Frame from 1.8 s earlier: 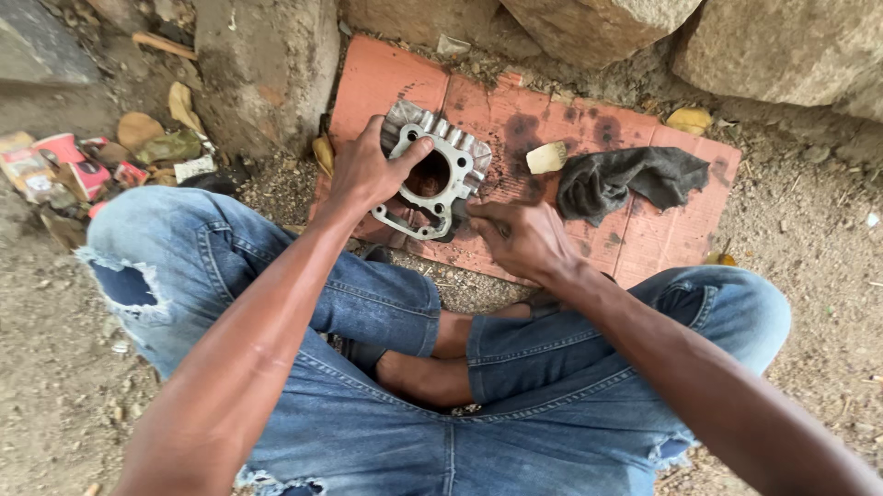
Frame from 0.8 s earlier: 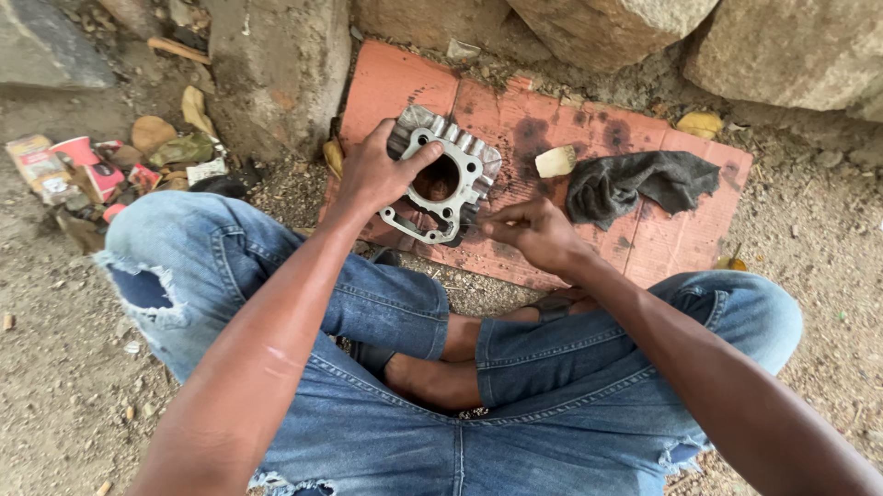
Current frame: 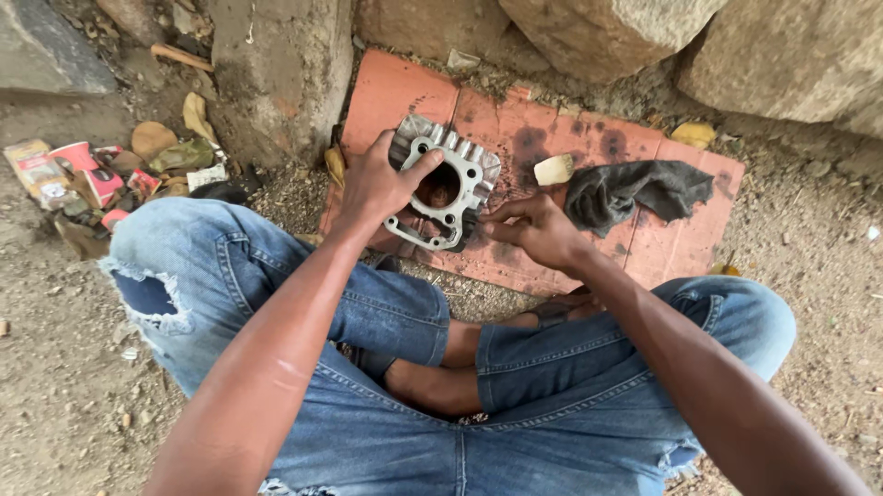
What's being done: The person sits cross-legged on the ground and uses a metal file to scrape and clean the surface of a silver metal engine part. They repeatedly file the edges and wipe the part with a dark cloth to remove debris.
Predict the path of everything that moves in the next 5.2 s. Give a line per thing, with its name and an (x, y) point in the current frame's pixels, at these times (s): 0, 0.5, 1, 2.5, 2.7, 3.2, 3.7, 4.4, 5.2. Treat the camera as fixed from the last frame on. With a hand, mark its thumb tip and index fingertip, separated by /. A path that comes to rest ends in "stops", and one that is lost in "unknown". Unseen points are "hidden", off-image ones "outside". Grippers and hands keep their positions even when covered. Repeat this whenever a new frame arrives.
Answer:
flat metal file: (510, 220) (511, 226) (509, 227) (497, 249) (509, 255) (515, 245) (540, 206) (590, 127) (548, 112)
left hand: (439, 158)/(388, 132) (439, 157)/(392, 137) (440, 155)/(405, 144) (439, 153)/(389, 134) (438, 150)/(382, 134) (432, 152)/(397, 149) (425, 152)/(366, 143) (486, 153)/(469, 105) (477, 129)/(434, 113)
right hand: (486, 231)/(482, 223) (495, 229)/(492, 219) (489, 235)/(486, 223) (487, 254)/(487, 241) (493, 255)/(488, 243) (501, 246)/(497, 234) (535, 210)/(527, 197) (581, 129)/(578, 116) (606, 59)/(561, 111)

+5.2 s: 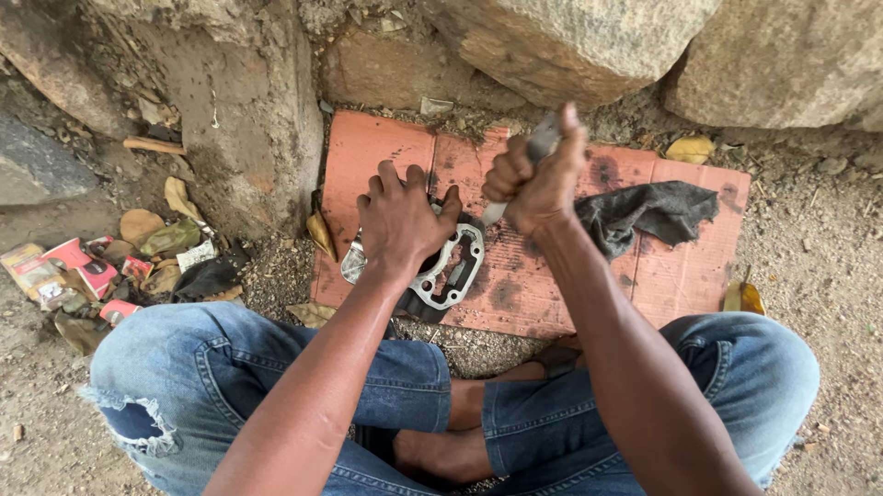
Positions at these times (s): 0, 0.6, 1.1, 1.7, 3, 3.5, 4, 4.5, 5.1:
flat metal file: (524, 169) (531, 159) (514, 177) (506, 185) (511, 179) (525, 158) (511, 175) (534, 161) (506, 188)
right hand: (576, 110)/(538, 168) (578, 106)/(539, 153) (552, 117)/(524, 173) (551, 124)/(521, 174) (550, 117)/(523, 178) (578, 108)/(534, 162) (560, 120)/(524, 180) (587, 113)/(544, 172) (567, 131)/(533, 190)

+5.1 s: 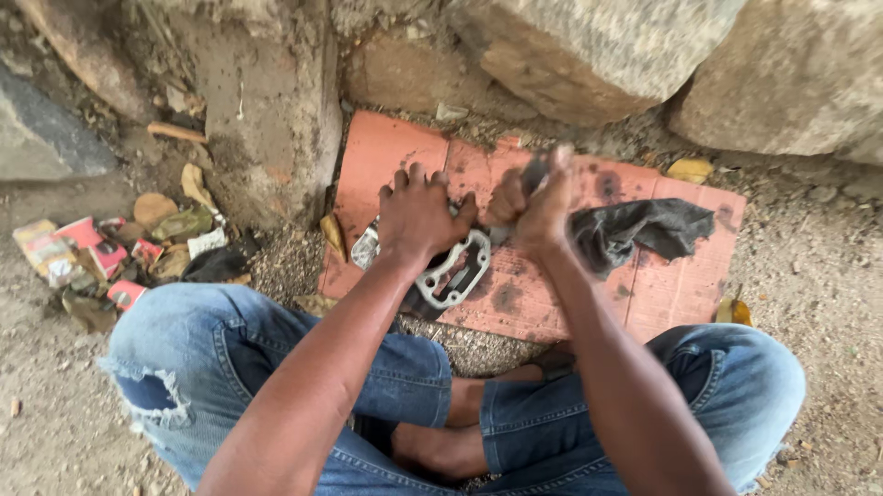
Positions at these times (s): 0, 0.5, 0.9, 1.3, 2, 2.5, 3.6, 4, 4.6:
flat metal file: (523, 196) (560, 163) (537, 194) (552, 173) (567, 176) (561, 187) (530, 203) (545, 195) (532, 204)
left hand: (473, 200)/(437, 195) (473, 202)/(432, 193) (478, 205)/(434, 195) (477, 204)/(437, 193) (475, 207)/(439, 196) (476, 210)/(438, 194) (484, 209)/(453, 177) (480, 214)/(445, 193) (484, 211)/(451, 185)
right hand: (585, 145)/(549, 199) (608, 123)/(567, 176) (591, 134)/(552, 189) (593, 134)/(554, 182) (615, 150)/(565, 192) (623, 153)/(569, 201) (579, 155)/(544, 206) (608, 148)/(562, 199) (577, 152)/(544, 208)

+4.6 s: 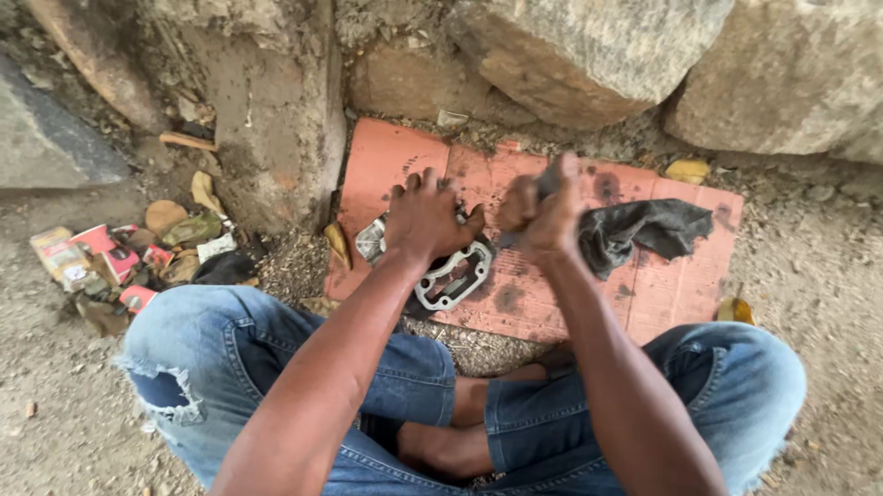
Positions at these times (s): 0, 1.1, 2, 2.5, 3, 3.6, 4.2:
flat metal file: (533, 201) (549, 186) (529, 202) (536, 193) (551, 187) (524, 204) (545, 186)
right hand: (576, 150)/(545, 205) (538, 171)/(545, 202) (517, 190)/(533, 210) (515, 196)/(533, 204) (520, 191)/(534, 196) (520, 208)/(528, 197) (558, 186)/(569, 169)

